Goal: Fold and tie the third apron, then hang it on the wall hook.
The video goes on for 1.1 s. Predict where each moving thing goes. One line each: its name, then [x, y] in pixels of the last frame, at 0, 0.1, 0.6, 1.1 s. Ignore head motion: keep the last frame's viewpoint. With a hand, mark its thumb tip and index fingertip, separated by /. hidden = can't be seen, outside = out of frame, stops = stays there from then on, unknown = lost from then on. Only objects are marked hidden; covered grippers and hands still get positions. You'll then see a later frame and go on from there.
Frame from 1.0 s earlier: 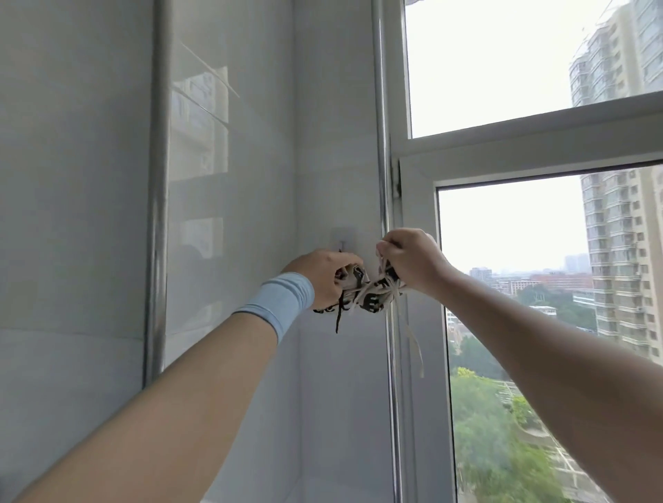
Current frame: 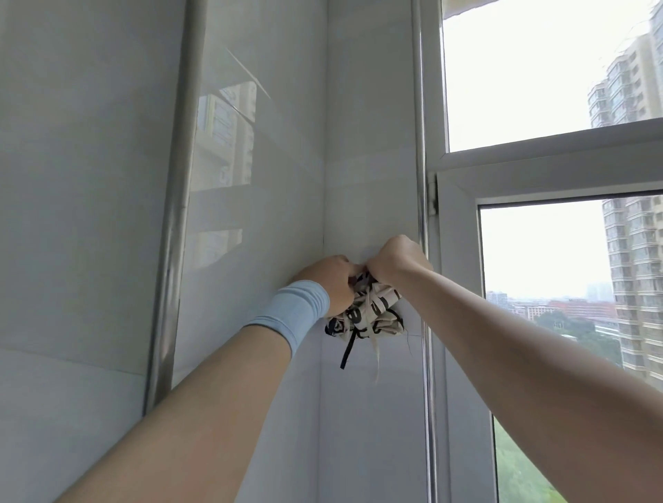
left hand: [348, 281]/[368, 278] [353, 282]/[366, 281] [375, 280]/[366, 285] [344, 302]/[344, 295]
right hand: [380, 265]/[383, 269] [378, 268]/[383, 272] [387, 270]/[380, 278] [364, 315]/[368, 297]

